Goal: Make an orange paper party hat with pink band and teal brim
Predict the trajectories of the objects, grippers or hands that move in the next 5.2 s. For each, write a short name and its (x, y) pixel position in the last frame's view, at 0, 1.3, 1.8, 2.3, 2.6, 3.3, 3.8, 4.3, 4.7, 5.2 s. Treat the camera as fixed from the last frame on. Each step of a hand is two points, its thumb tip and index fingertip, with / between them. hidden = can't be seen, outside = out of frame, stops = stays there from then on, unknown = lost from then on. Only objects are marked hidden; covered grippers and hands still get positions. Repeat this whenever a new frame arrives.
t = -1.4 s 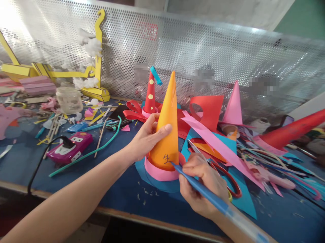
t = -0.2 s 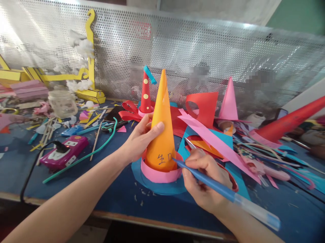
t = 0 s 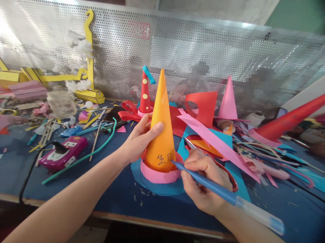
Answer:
orange paper party hat: (161, 140) (157, 144) (159, 146) (159, 147) (159, 147) (160, 148) (159, 148) (158, 148) stops
blue pen: (227, 196) (237, 193) (228, 200) (236, 198) (234, 196) (233, 194) (235, 195) (232, 175) (228, 182) (227, 188)
left hand: (163, 124)/(163, 119) (153, 118)/(159, 119) (156, 118)/(160, 120) (157, 118)/(163, 120) (157, 118)/(164, 121) (156, 120)/(165, 122) (156, 119)/(164, 122) (155, 121)/(162, 124) (154, 118)/(160, 118) (156, 119)/(157, 111)
right hand: (184, 171)/(188, 175) (191, 170)/(196, 171) (184, 174)/(191, 179) (188, 175)/(194, 181) (188, 175)/(196, 180) (189, 172)/(197, 175) (191, 175)/(200, 181) (195, 165)/(199, 168) (190, 170)/(195, 173) (188, 177)/(194, 178)

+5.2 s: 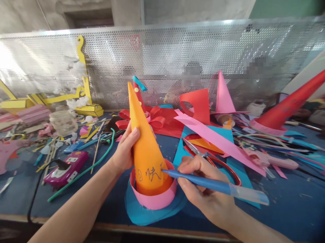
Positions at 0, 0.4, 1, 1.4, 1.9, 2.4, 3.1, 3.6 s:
orange paper party hat: (147, 155) (147, 155) (148, 155) (147, 155) (147, 149) (144, 147) (142, 142) (139, 144)
blue pen: (216, 186) (218, 184) (220, 183) (229, 186) (238, 180) (224, 173) (222, 174) (232, 173)
left hand: (140, 126)/(145, 118) (140, 127)/(146, 118) (140, 127)/(146, 115) (139, 126)/(147, 116) (147, 132)/(148, 120) (149, 135)/(149, 120) (141, 127)/(140, 117) (144, 129)/(138, 117)
right hand: (180, 178)/(184, 179) (180, 179)/(187, 181) (183, 178)/(190, 181) (188, 177)/(195, 183) (199, 160)/(200, 161) (193, 159)/(195, 157) (198, 162)/(198, 154) (209, 156)/(207, 149)

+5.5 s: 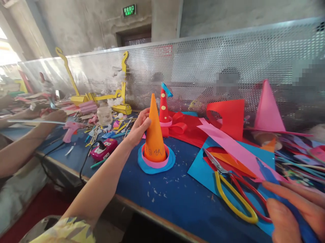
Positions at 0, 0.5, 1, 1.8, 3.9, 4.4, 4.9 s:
orange paper party hat: (154, 139) (160, 140) (164, 145) (167, 138) (170, 141) stops
blue pen: hidden outside hidden hidden hidden (222, 203) (241, 175)
left hand: (151, 117)/(154, 109) (164, 132)/(164, 122) (169, 136)/(170, 126) (174, 132)/(171, 121) outside/(279, 201) (198, 168)/(232, 175) (173, 116)/(167, 106)

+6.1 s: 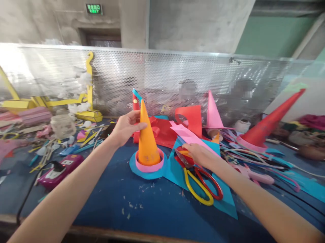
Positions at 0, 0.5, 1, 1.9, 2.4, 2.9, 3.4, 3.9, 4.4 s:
orange paper party hat: (147, 145) (148, 141) (142, 147) (139, 141) (140, 140) (142, 142) stops
red and yellow scissors: (196, 178) (196, 178) (196, 178) (196, 178) (196, 178) (196, 178) (194, 179) (203, 176) (205, 191)
left hand: (148, 125)/(146, 114) (146, 124)/(149, 110) (150, 123)/(152, 117) (145, 120)/(147, 112) (142, 121)/(147, 113) (146, 122)/(148, 114) (147, 121)/(150, 113) (144, 126)/(150, 114) (149, 124)/(150, 113)
right hand: (190, 153)/(184, 152) (190, 153)/(183, 153) (191, 154)/(180, 150) (187, 150)/(182, 146) (182, 151)/(183, 149) (191, 147)/(186, 148) (196, 179)/(193, 169) (206, 174)/(203, 166) (213, 195)/(205, 180)

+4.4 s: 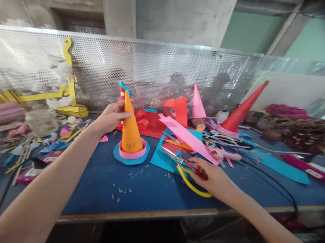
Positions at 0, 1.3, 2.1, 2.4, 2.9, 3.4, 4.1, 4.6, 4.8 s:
orange paper party hat: (131, 133) (133, 135) (131, 136) (131, 136) (132, 136) (120, 132) (125, 132) (126, 136) (126, 136)
wide pink paper strip: (190, 140) (181, 128) (180, 127) (190, 137) (186, 135) (193, 138) (193, 139) (188, 135) (183, 129)
left hand: (135, 114)/(136, 103) (136, 122)/(137, 108) (122, 110)/(125, 104) (113, 110)/(114, 109) (136, 141)/(132, 123) (124, 137)/(124, 123) (131, 138)/(126, 126) (130, 141)/(127, 128) (130, 142)/(126, 128)
right hand: (194, 173)/(188, 162) (173, 137)/(177, 138) (178, 129)/(180, 132) (190, 127)/(188, 130) (196, 133)/(194, 132) (199, 135)/(195, 134) (193, 125)/(191, 125) (194, 129)/(189, 131) (186, 136)/(182, 140)

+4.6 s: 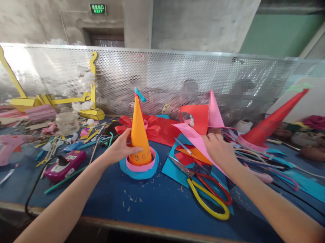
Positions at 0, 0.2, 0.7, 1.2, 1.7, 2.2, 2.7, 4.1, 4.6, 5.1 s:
wide pink paper strip: (204, 146) (199, 140) (207, 151) (207, 151) (207, 151) (207, 151) (204, 145) (204, 139) (202, 139) (214, 154)
right hand: (211, 141)/(205, 142) (202, 147)/(197, 151) (170, 169)/(168, 171) (157, 178)/(158, 184) (159, 181)/(158, 187) (157, 179)/(155, 182) (188, 147)/(188, 151) (198, 131)/(201, 130) (195, 132)/(197, 130) (203, 140)/(204, 136)

